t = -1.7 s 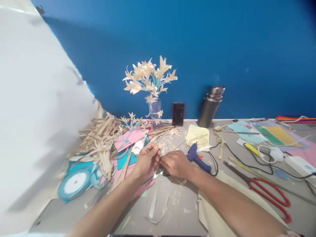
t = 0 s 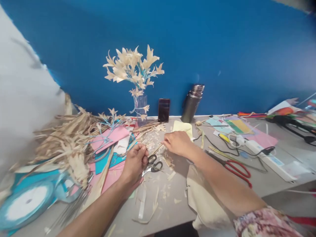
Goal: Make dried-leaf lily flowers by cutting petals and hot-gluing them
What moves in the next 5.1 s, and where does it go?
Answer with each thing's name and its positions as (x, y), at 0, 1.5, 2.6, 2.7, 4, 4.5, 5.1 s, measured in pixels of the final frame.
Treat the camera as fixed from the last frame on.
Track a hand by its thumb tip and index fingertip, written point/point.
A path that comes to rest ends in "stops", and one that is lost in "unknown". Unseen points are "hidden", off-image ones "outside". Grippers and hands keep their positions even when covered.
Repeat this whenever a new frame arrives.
blue hot glue gun: hidden (171, 140) (163, 140) (164, 141) (154, 136) (153, 135) (149, 134)
long glue stick: hidden hidden hidden hidden (197, 127) (192, 147) (187, 142)
small dried-leaf petal: hidden (164, 158) (164, 157) (164, 159) (155, 150) (157, 151) (154, 152)
left hand: (148, 145)/(146, 153) (162, 156)/(161, 161) (162, 155)/(159, 160) (162, 155)/(159, 160) (153, 149)/(151, 155) (153, 149)/(152, 157) (152, 151)/(152, 158)
right hand: (164, 143)/(168, 144) (167, 148)/(168, 145) (217, 130)/(219, 126) (218, 130)/(220, 127) (193, 125)/(184, 129) (179, 143)/(172, 141) (179, 142)/(172, 140)

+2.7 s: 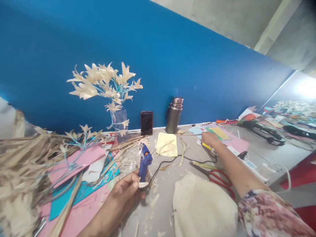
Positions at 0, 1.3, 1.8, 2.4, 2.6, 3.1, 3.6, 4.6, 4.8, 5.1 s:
blue hot glue gun: (145, 161) (126, 159) (124, 158) (117, 158) (117, 157) (117, 158) (117, 159) (119, 160) (119, 158) (127, 160)
long glue stick: hidden (175, 145) (171, 169) (166, 163) (166, 164) (167, 163) (168, 163) (166, 161) (170, 153) (166, 149)
small dried-leaf petal: (143, 185) (133, 175) (135, 176) (132, 177) (132, 177) (131, 177) (131, 179) (133, 180) (132, 178) (131, 178)
left hand: (140, 182)/(138, 187) (130, 175)/(128, 182) (130, 175)/(129, 184) (129, 177)/(129, 186) (127, 178)/(129, 186) (127, 179)/(129, 186) (127, 180)/(129, 187) (129, 185)/(131, 188) (128, 183)/(130, 186) (128, 184)/(135, 188)
right hand: (201, 140)/(202, 137) (171, 143)/(163, 148) (158, 165)/(149, 164) (159, 163)/(150, 163) (159, 163)/(151, 163) (159, 162)/(151, 161) (159, 161)/(151, 161) (159, 160)/(156, 158) (168, 150)/(163, 152) (166, 139)/(168, 151)

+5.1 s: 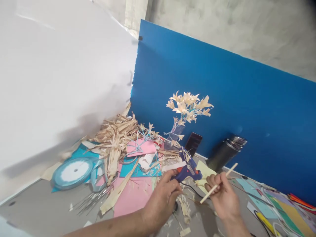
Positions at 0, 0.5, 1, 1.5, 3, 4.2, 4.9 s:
blue hot glue gun: (188, 169) (180, 159) (184, 163) (182, 163) (186, 173) (190, 172) (215, 176)
long glue stick: (219, 183) (228, 180) (244, 198) (243, 193) (223, 187) (205, 175) (236, 175)
small dried-leaf petal: (181, 187) (181, 187) (185, 191) (186, 194) (187, 202) (193, 206) (172, 168)
left hand: (177, 190)/(183, 198) (179, 184)/(177, 191) (182, 186)/(179, 195) (179, 189)/(180, 199) (181, 201)/(185, 210) (189, 202)/(190, 207) (173, 166)/(169, 172)
right hand: (223, 173)/(219, 186) (228, 176)/(217, 176) (234, 189)/(224, 183) (239, 187)/(227, 186) (219, 180)/(212, 180) (193, 185)/(190, 177) (212, 181)/(212, 182)

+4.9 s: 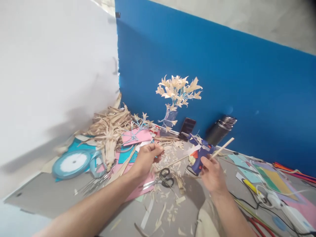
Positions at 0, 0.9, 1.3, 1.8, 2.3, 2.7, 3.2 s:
blue hot glue gun: (202, 153) (189, 157) (189, 157) (190, 157) (189, 157) (214, 144) hidden
long glue stick: (221, 149) (204, 154) (204, 154) (205, 154) (203, 154) (236, 144) hidden
right hand: (200, 157)/(201, 158) (186, 165)/(186, 165) (186, 165)/(186, 164) (187, 165)/(186, 163) (186, 164)/(186, 164) (209, 149)/(211, 150) unknown

